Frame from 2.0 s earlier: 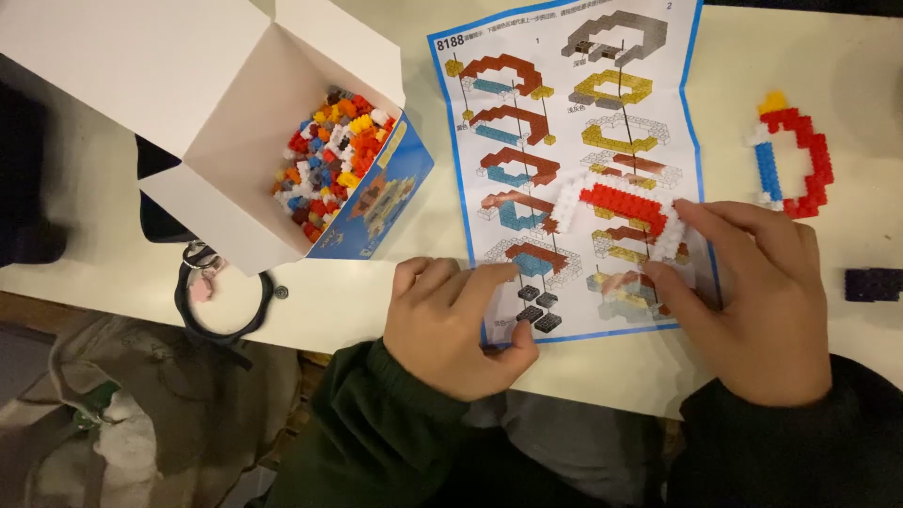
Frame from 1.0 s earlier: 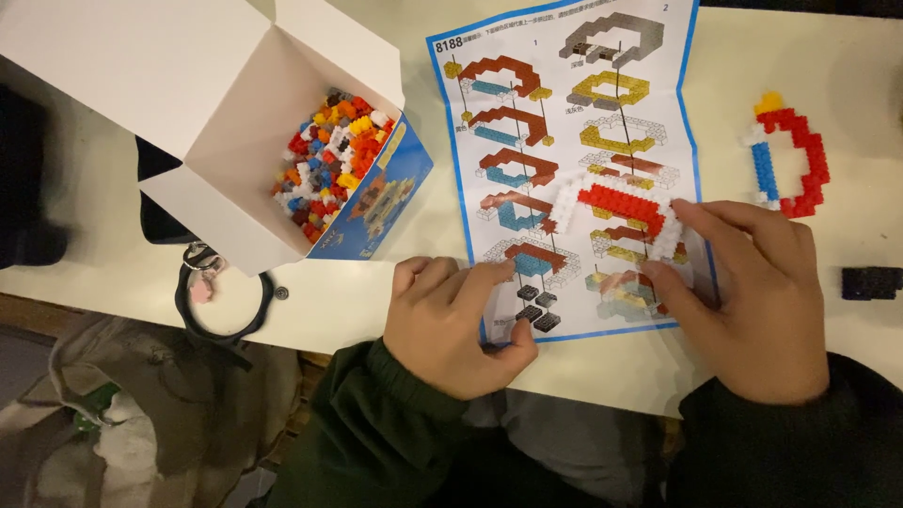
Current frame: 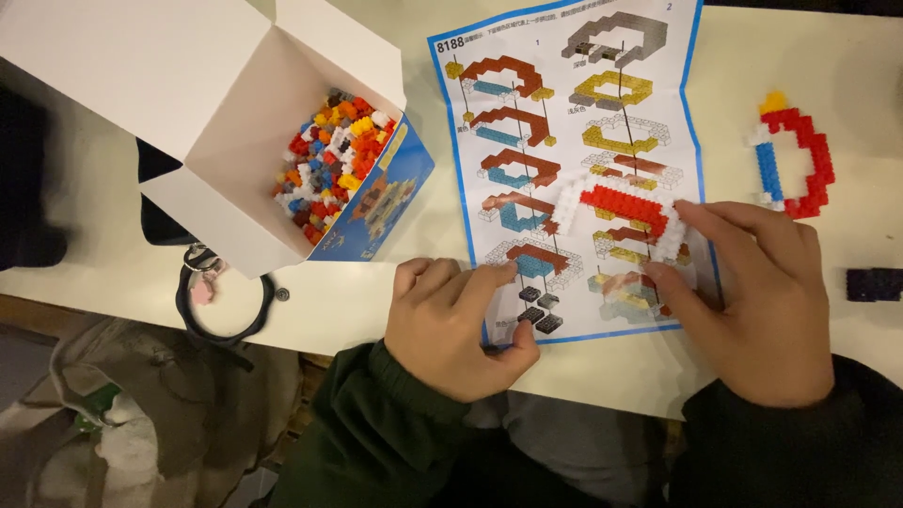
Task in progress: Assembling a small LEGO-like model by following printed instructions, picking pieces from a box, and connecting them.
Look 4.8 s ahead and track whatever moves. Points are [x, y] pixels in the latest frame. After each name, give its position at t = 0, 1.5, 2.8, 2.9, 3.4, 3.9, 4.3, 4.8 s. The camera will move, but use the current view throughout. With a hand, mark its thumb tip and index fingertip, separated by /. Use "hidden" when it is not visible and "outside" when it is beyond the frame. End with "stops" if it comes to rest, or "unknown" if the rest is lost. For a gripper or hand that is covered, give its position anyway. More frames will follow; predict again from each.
blue-bordered instruction sheet: [576, 171] [576, 171] [557, 161] [563, 161] [561, 175] [632, 160] hidden hidden
red and white brick assembly: [624, 205] [625, 207] [607, 182] [614, 181] [683, 179] [841, 94] hidden hidden
left hand: [521, 322]/[512, 272] [524, 321]/[513, 273] [544, 313]/[469, 254] [546, 307]/[457, 242] [540, 296]/[452, 214] [550, 305]/[475, 182] unknown
right hand: [660, 269]/[689, 207] [658, 274]/[701, 208] [647, 243]/[675, 169] [654, 241]/[683, 170] [703, 237]/[773, 172] outside unknown

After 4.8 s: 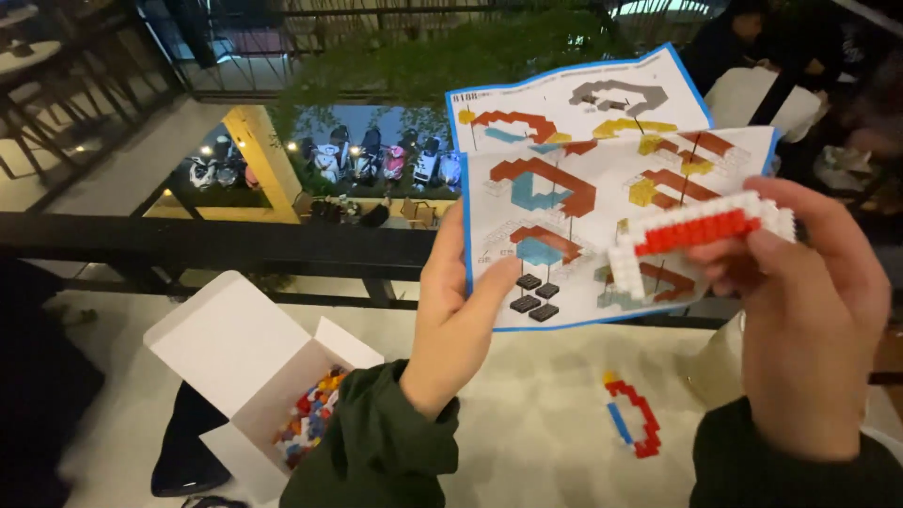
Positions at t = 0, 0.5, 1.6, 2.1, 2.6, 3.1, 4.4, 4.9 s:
blue-bordered instruction sheet: [604, 190] [607, 179] [600, 203] [594, 206] [577, 207] [581, 212] [487, 461] [487, 461]
red and white brick assembly: [698, 230] [689, 238] [681, 239] [664, 239] [595, 238] [602, 237] [518, 500] [518, 500]
open cardboard box of bricks: [293, 402] [293, 402] [293, 402] [293, 402] [293, 402] [293, 402] [293, 402] [325, 436]
left hand: [512, 254]/[496, 180] [509, 255]/[504, 188] [511, 258]/[506, 192] [512, 259]/[509, 196] [524, 258]/[507, 194] [534, 261]/[515, 192] outside outside/[194, 465]
right hand: [759, 236]/[749, 187] [756, 234]/[742, 187] [741, 237]/[736, 192] [714, 240]/[715, 201] [625, 260]/[649, 208] [636, 256]/[656, 215] unknown

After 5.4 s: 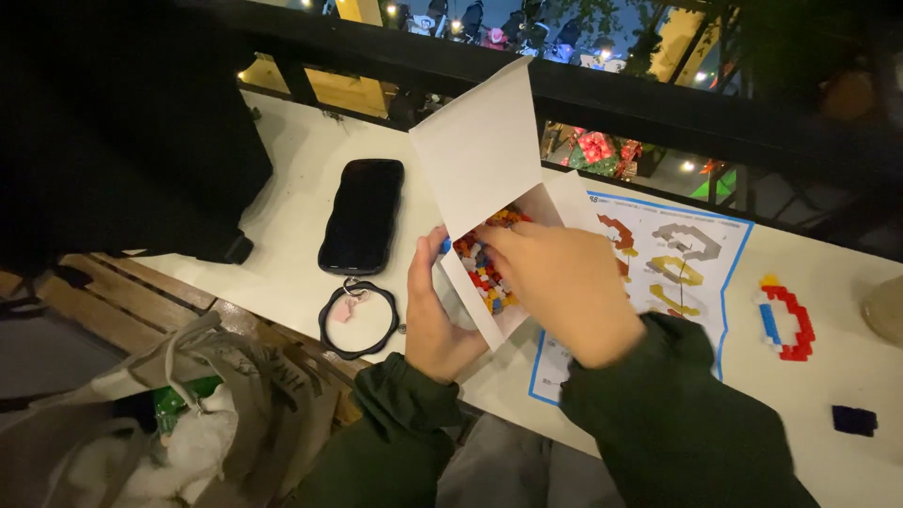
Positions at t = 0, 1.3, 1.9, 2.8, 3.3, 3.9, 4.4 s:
red and white brick assembly: [672, 346] [672, 346] [672, 346] [672, 346] [672, 346] [670, 349] [685, 284]
open cardboard box of bricks: [501, 261] [504, 265] [506, 272] [474, 254] [461, 236] stops
small red brick: hidden hidden hidden hidden [737, 351] [726, 340] [766, 335]
left hand: [517, 316]/[422, 240] [509, 309]/[432, 266] [427, 270]/[464, 234] [457, 290]/[401, 246] [500, 289]/[386, 225] [651, 375]/[656, 330] [683, 313]/[668, 273]
right hand: [498, 255]/[485, 243] [568, 281]/[564, 277] [522, 303]/[513, 291] [530, 296]/[540, 288] [747, 343]/[734, 353] [729, 351]/[733, 335] [757, 342]/[778, 341]

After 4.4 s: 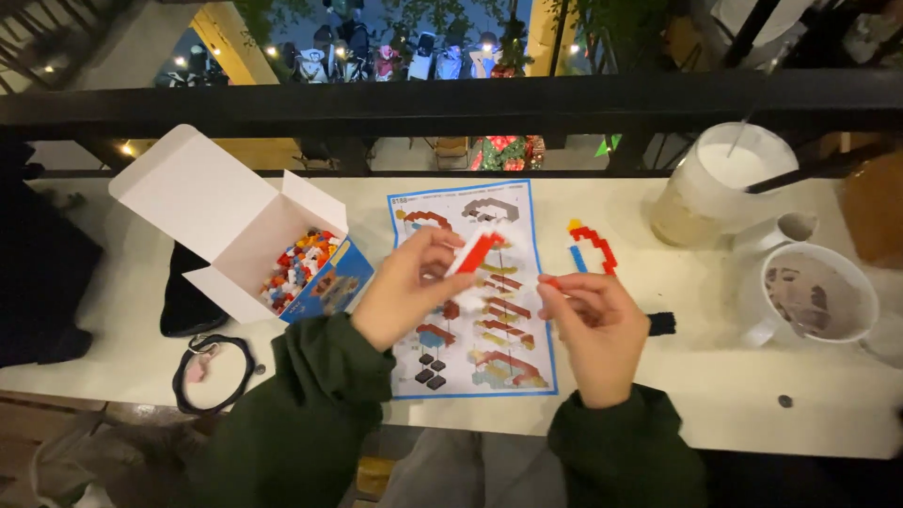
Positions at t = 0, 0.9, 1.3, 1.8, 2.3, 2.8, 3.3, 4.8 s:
red and white brick assembly: [476, 255] [490, 216] [497, 225] [492, 222] [495, 222] [498, 221] [498, 218] [505, 217]
small red brick: [546, 279] [502, 248] [503, 254] [490, 252] [495, 253] [496, 251] hidden hidden
left hand: [475, 282]/[463, 249] [486, 251]/[482, 213] [491, 260]/[490, 225] [486, 256]/[483, 221] [485, 253]/[484, 216] [489, 257]/[485, 215] [487, 256]/[486, 212] [484, 245]/[483, 200]
right hand: [540, 288]/[557, 282] [492, 264]/[497, 248] [493, 269]/[502, 254] [489, 267]/[491, 252] [498, 260]/[496, 254] [496, 259]/[493, 254] [494, 258]/[494, 252] [498, 243]/[488, 247]

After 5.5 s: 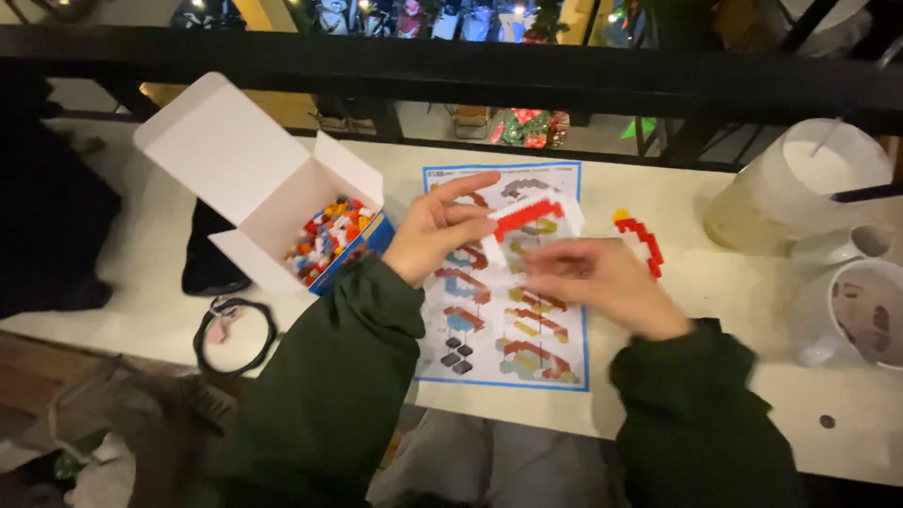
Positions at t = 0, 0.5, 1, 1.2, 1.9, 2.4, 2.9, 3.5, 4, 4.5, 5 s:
red and white brick assembly: [528, 216] [487, 255] [486, 253] [489, 255] [532, 278] [531, 275] [530, 278] [531, 270] [527, 264] stops
left hand: [496, 231]/[497, 184] [485, 330]/[483, 262] [487, 339]/[474, 250] [492, 349]/[481, 258] [433, 329]/[422, 264] [434, 324]/[426, 271] [432, 326]/[425, 270] [430, 330]/[426, 270] [432, 329]/[429, 273] stops
right hand: [526, 283]/[528, 255] [496, 311]/[491, 264] [493, 315]/[500, 253] [495, 304]/[502, 246] [530, 289]/[538, 265] [533, 287]/[537, 255] [530, 289]/[537, 258] [545, 277]/[547, 250] [540, 275]/[549, 251] [541, 272]/[560, 248] [543, 272]/[559, 248]

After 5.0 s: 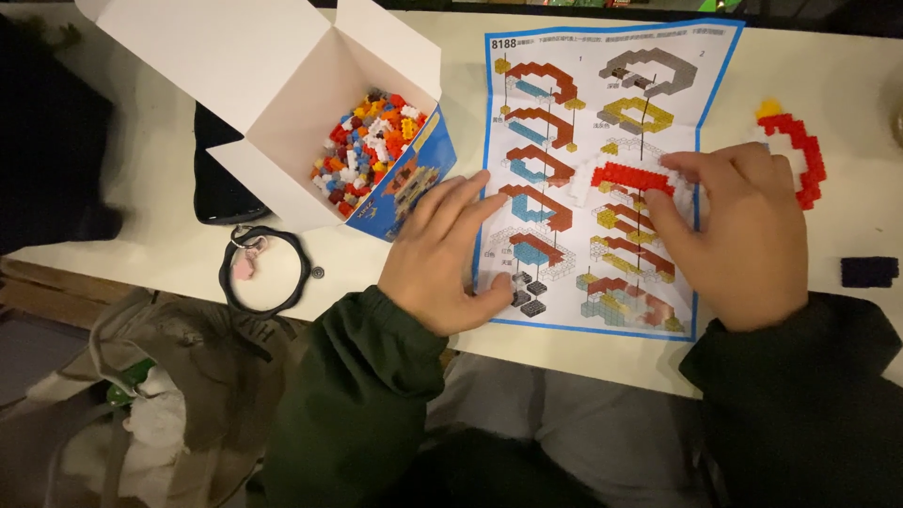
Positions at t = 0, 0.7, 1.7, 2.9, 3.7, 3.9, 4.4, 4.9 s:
red and white brick assembly: [632, 176] [630, 176] [619, 181] [585, 209] [571, 218] [570, 215] [576, 218] [580, 219]
left hand: [503, 275]/[505, 196] [522, 292]/[513, 211] [523, 296]/[515, 227] [518, 297]/[514, 237] [517, 294]/[510, 222] [518, 294]/[511, 214] stops
right hand: [653, 193]/[677, 158] [653, 194]/[678, 162] [638, 199]/[666, 170] [612, 224]/[630, 198] [596, 235]/[610, 209] [597, 228]/[608, 205] [606, 224]/[613, 206] [609, 224]/[617, 206]

